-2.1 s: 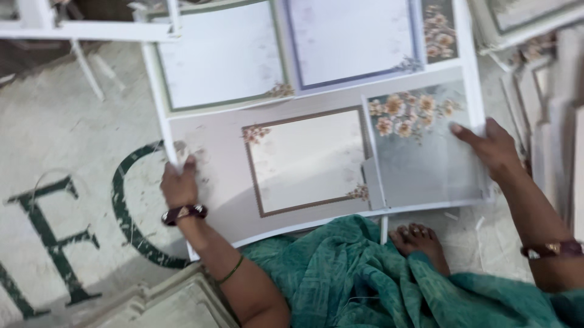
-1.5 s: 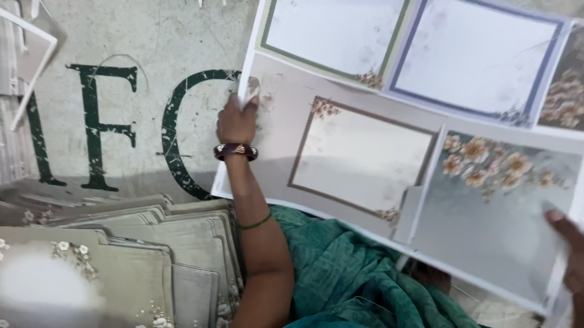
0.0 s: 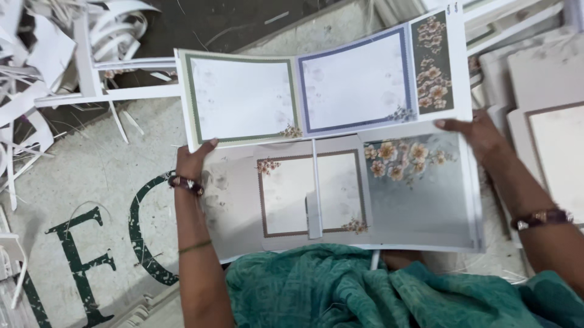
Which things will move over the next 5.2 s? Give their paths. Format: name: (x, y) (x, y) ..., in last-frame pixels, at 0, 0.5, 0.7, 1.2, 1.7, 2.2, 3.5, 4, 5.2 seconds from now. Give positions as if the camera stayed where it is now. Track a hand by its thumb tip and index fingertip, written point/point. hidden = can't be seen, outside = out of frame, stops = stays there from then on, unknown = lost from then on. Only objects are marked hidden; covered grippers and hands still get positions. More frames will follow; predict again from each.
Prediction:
large floral printed sheet stack: (328, 150) (355, 118) (354, 143) (355, 115) (345, 123) (340, 140) (360, 162) (359, 172) (364, 179)
green-bordered card stack: (242, 98) (90, 62) (210, 150) (188, 111) (172, 125) (177, 131) (290, 106) (288, 119) (278, 169)
blue-bordered card stack: (356, 84) (503, 8) (495, 99) (448, 55) (419, 67) (395, 61) (391, 94) (401, 101) (410, 118)
left hand: (215, 140)/(215, 143) (143, 171)/(139, 167) (194, 180)/(173, 161) (173, 154)/(155, 138) (178, 161)/(168, 152) (166, 167)/(140, 155) (260, 152)/(251, 156) (241, 132)/(240, 121) (200, 136)/(202, 127)
right hand: (437, 126)/(435, 119) (581, 125)/outside (545, 128)/(579, 88) (545, 102)/(564, 64) (537, 109)/(555, 69) (543, 143)/(545, 128) (382, 95)/(386, 63) (285, 116)/(290, 81) (281, 184)/(294, 166)

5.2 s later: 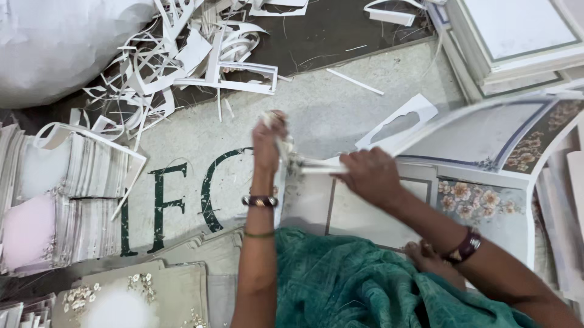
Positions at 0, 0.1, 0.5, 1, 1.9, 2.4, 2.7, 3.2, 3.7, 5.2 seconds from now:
large floral printed sheet stack: (411, 191) (412, 192) (414, 191) (412, 193) (415, 202) (422, 196) (423, 192) (411, 195) (411, 198) (408, 203)
green-bordered card stack: (333, 166) (335, 149) (323, 149) (324, 156) (337, 185) (364, 197) (341, 181) (333, 175) (334, 171) (352, 177)
blue-bordered card stack: (465, 141) (466, 131) (469, 134) (468, 130) (466, 145) (477, 130) (460, 125) (456, 134) (468, 141) (451, 141)
left hand: (278, 127)/(281, 120) (298, 145)/(301, 135) (297, 132)/(300, 135) (287, 118)/(275, 105) (308, 138)/(307, 147) (308, 142)/(295, 135) (296, 177)/(299, 156) (299, 202)/(289, 194) (293, 179)/(283, 172) (363, 224)/(346, 192)
right hand: (333, 177)/(348, 165) (335, 164)/(349, 152) (326, 162)/(338, 149) (333, 166)/(337, 154) (351, 210)/(346, 202) (369, 214)/(367, 209) (341, 188)/(347, 165) (373, 99)/(385, 106) (371, 131)/(382, 127) (370, 116)/(383, 114)

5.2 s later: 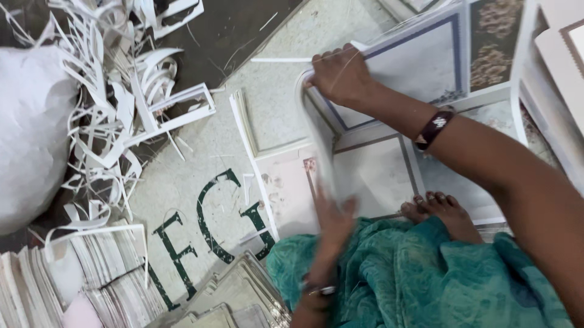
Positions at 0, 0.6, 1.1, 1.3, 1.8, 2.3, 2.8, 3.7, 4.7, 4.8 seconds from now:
large floral printed sheet stack: (388, 155) (394, 154) (391, 150) (389, 152) (387, 151) (393, 162) (404, 153) (397, 142) stops
green-bordered card stack: (321, 155) (380, 104) (329, 162) (296, 161) (292, 168) (283, 143) (277, 148) (257, 212) (273, 213) (276, 209)
blue-bordered card stack: (401, 73) (447, 46) (412, 70) (419, 69) (420, 70) (423, 79) (395, 130) (391, 69) stops
left hand: (354, 194)/(323, 172) (479, 106)/(435, 80) (340, 214)/(327, 202) (265, 203)/(235, 191) (317, 118)/(302, 123) (290, 87)/(293, 97) (263, 86)/(272, 107) (222, 183)/(238, 190) (249, 177)/(258, 177) (254, 177)/(263, 179)
right hand: (309, 84)/(323, 75) (339, 82)/(349, 74) (324, 89)/(334, 78) (327, 103)/(333, 95) (320, 103)/(333, 90) (325, 115)/(340, 115) (336, 129)/(343, 126) (303, 171)/(276, 152) (322, 191)/(322, 188) (326, 193)/(327, 190)

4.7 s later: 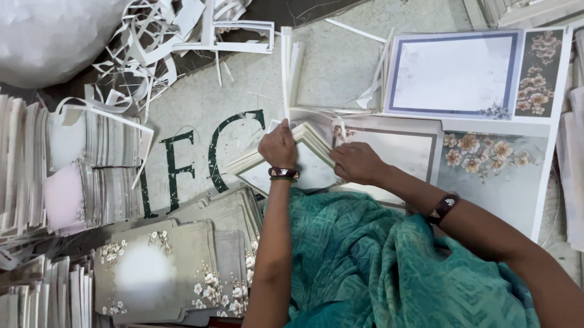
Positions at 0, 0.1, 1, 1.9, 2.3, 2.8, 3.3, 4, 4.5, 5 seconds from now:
green-bordered card stack: (287, 164) (292, 162) (326, 166) (367, 171) (359, 152) (503, 174) hidden hidden hidden hidden
left hand: (284, 121)/(288, 127) (287, 123)/(292, 131) (348, 145)/(346, 150) (335, 172)/(319, 146) (324, 163)/(322, 153) (369, 163)/(389, 167) (431, 193)/(430, 195) unknown
right hand: (338, 164)/(340, 161) (341, 168)/(342, 166) (370, 178)/(376, 163) (417, 178)/(430, 149) (419, 184)/(424, 173) (557, 250)/(559, 234) unknown

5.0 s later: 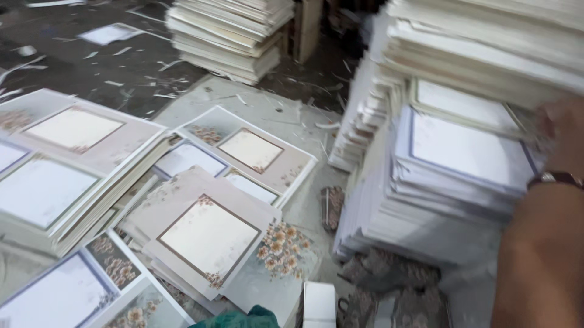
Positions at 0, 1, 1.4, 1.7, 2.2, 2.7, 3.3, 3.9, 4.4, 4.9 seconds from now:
large floral printed sheet stack: (119, 310) (119, 310) (119, 310) (119, 310) (119, 310) (119, 310) (119, 310) outside outside outside
blue-bordered card stack: (55, 296) (55, 296) (55, 296) (55, 296) (55, 296) (55, 296) (55, 296) (82, 313) (91, 316) (91, 313)
left hand: (545, 146)/(537, 131) outside outside outside outside outside outside outside outside outside
right hand: (498, 101)/(507, 101) (398, 120)/(392, 107) (359, 115)/(377, 102) outside outside outside outside outside (90, 255)/(89, 239) (65, 263)/(75, 247)

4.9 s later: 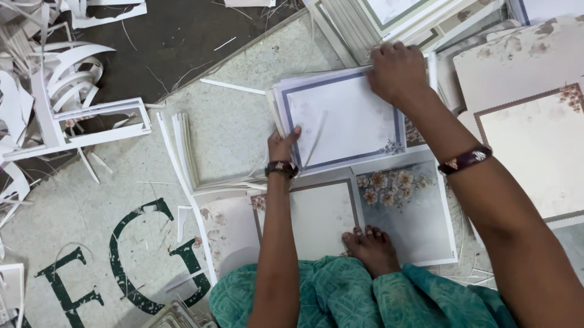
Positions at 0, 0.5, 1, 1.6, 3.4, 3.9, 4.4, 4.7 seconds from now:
large floral printed sheet stack: (338, 187) (333, 192) (332, 197) (338, 198) hidden (337, 206) stops
blue-bordered card stack: (339, 120) (343, 129) (363, 129) (353, 132) (364, 172) (360, 161) (350, 167) (361, 204)
left hand: (303, 121)/(299, 118) (287, 130)/(293, 130) (269, 123)/(279, 124) (240, 104)/(209, 123) (397, 169)/(378, 169) (390, 156)/(382, 150) (280, 175)/(275, 146) (292, 192)/(295, 176)
right hand: (370, 74)/(380, 58) (328, 113)/(345, 99) (324, 129)/(344, 120) (320, 124)/(335, 107) unknown

